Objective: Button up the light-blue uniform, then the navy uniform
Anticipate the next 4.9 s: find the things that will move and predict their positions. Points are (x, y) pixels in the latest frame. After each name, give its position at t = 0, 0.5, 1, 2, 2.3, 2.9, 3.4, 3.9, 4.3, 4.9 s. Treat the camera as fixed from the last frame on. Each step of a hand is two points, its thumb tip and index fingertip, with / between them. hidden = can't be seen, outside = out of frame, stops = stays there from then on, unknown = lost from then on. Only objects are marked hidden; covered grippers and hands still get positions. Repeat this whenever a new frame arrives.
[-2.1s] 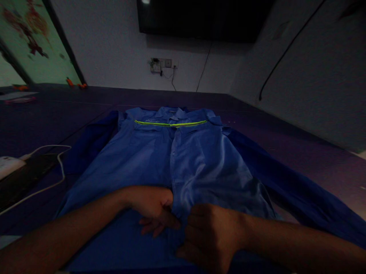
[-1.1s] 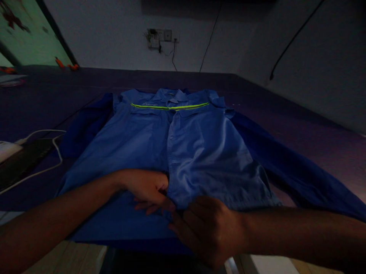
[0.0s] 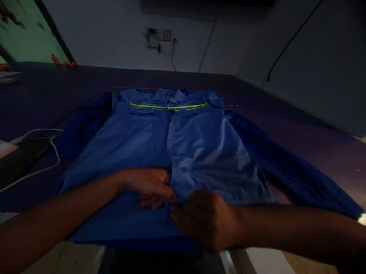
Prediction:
left hand: (175, 202)/(158, 209) (175, 204)/(157, 209) (176, 203)/(156, 211) (174, 203)/(159, 211) (174, 202)/(158, 211) (181, 191)/(166, 207) (165, 137)/(162, 150) (166, 138)/(168, 128) (167, 125)/(170, 117) (167, 116)/(169, 112)
right hand: (180, 223)/(176, 216) (176, 216)/(183, 221) (175, 223)/(183, 220) (178, 231)/(181, 222) (177, 228)/(181, 221) (181, 239)/(186, 228) (183, 150)/(178, 138) (174, 137)/(176, 127) (173, 119)/(175, 114) (173, 111)/(177, 107)

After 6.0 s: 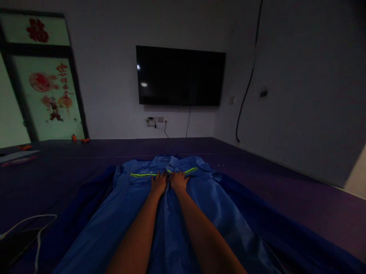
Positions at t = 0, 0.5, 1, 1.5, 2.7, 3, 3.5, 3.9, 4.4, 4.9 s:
right hand: (173, 174)/(174, 176) (172, 174)/(174, 175) (172, 175)/(174, 176) (172, 175)/(174, 175) (170, 170)/(173, 168) (176, 174)/(174, 168) (175, 174)/(171, 171) (173, 172)/(171, 171) stops

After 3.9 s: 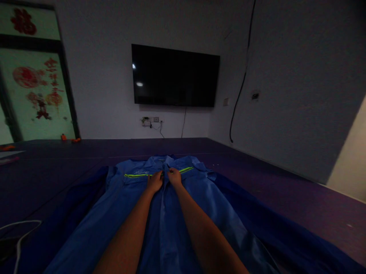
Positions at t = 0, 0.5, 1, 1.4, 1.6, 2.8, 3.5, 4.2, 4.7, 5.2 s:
right hand: (168, 172)/(166, 171) (167, 172)/(165, 172) (166, 173)/(164, 173) (164, 173)/(163, 175) (164, 173)/(162, 175) (162, 176)/(162, 173) (163, 175)/(163, 174) (165, 174)/(164, 173) stops

